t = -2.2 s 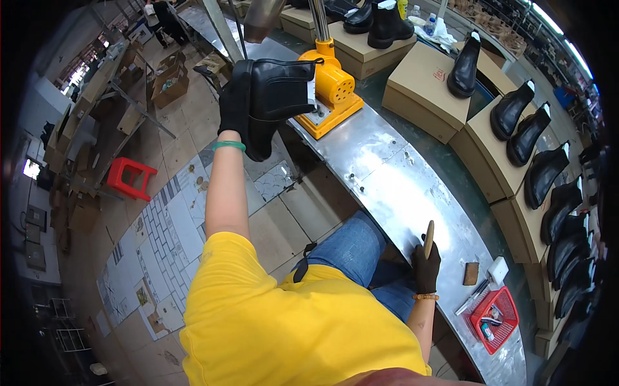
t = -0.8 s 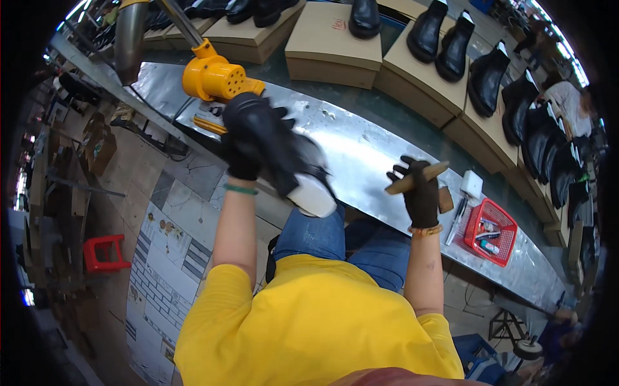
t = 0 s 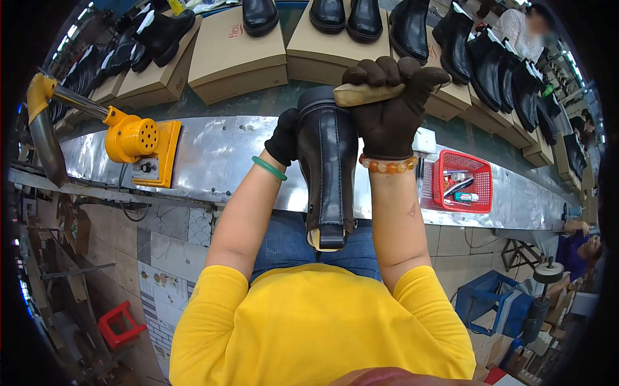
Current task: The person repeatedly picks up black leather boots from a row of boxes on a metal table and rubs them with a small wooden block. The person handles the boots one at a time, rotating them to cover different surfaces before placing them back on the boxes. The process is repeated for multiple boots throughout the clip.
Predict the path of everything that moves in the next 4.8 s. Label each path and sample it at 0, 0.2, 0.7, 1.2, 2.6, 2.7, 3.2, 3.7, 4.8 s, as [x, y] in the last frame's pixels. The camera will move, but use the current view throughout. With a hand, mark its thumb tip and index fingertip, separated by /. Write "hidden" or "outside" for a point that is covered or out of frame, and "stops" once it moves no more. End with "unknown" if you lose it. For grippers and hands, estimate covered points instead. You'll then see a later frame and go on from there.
black leather ankle boot: [327, 159] [327, 156] [325, 156] [360, 165] [254, 152] [259, 159] [270, 155] [301, 143] [260, 15]
wooden rubbing stick: [377, 94] [377, 92] [382, 88] [415, 97] [349, 194] [352, 195] [355, 186] [372, 173] [285, 102]
left hand: [286, 108]/[322, 108] [279, 106]/[323, 105] [275, 103]/[321, 101] [333, 104]/[357, 109] [229, 111]/[247, 100] [232, 118]/[249, 106] [230, 136]/[246, 123] [220, 133]/[237, 119] [267, 66]/[239, 48]
right hand: [449, 80]/[408, 78] [444, 78]/[403, 79] [434, 63]/[397, 76] [472, 96]/[447, 89] [337, 188]/[333, 179] [341, 191]/[338, 173] [343, 183]/[340, 160] [360, 157]/[364, 137] [280, 81]/[276, 78]

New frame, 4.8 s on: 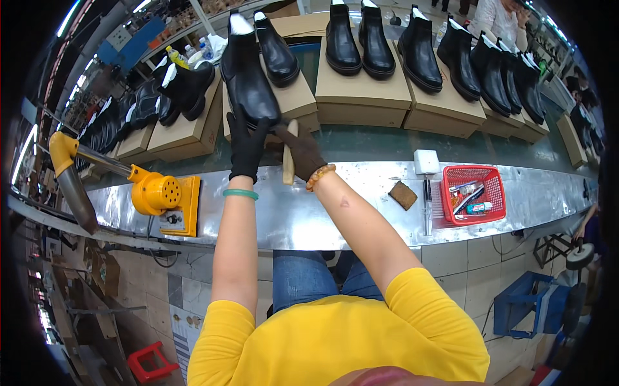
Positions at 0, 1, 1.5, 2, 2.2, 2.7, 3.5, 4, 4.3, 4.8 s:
black leather ankle boot: [248, 79] [235, 93] [258, 68] stops
wooden rubbing stick: [289, 152] [389, 229] [407, 235] hidden hidden hidden hidden hidden hidden [383, 235]
black leather ankle boot: [188, 89] [188, 89] [188, 89] [188, 89] [188, 89] [188, 89] [188, 89] [226, 73] [206, 91] [249, 177]
cardboard shoe box with red logo: [276, 101] [276, 101] [275, 107] [287, 88] [290, 94] stops
cardboard shoe box: [186, 127] [186, 127] [186, 127] [186, 127] [186, 127] [194, 126] [210, 121] stops
left hand: [267, 122]/[240, 107] [233, 108]/[215, 88] [229, 149]/[218, 134] [250, 127]/[233, 107] [262, 125]/[234, 103] [186, 134]/[183, 148] [225, 126]/[207, 131] [222, 63]/[204, 65] [190, 80]/[180, 81] [243, 164]/[250, 138]
right hand: [281, 134]/[278, 131] [377, 231]/[380, 219] [396, 236]/[405, 221] [405, 240]/[407, 235] [412, 240]/[413, 236] [414, 237]/[414, 234] [410, 236]/[410, 235] [411, 233]/[411, 232] [409, 229]/[408, 227] [374, 213]/[367, 196]

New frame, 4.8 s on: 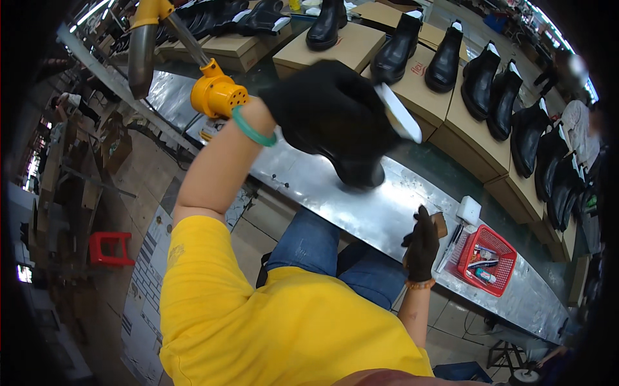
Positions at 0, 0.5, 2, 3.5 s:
wooden rubbing stick: [410, 249] [402, 237] [376, 221] [385, 232]
black leather ankle boot: [353, 130] [398, 185] [261, 186] [171, 138]
left hand: [363, 116]/[377, 100] [399, 162]/[393, 110] [239, 154]/[264, 145] [141, 127]/[145, 125]
right hand: [415, 226]/[419, 209] [401, 209]/[409, 197] [363, 220]/[386, 197] [382, 217]/[396, 201]

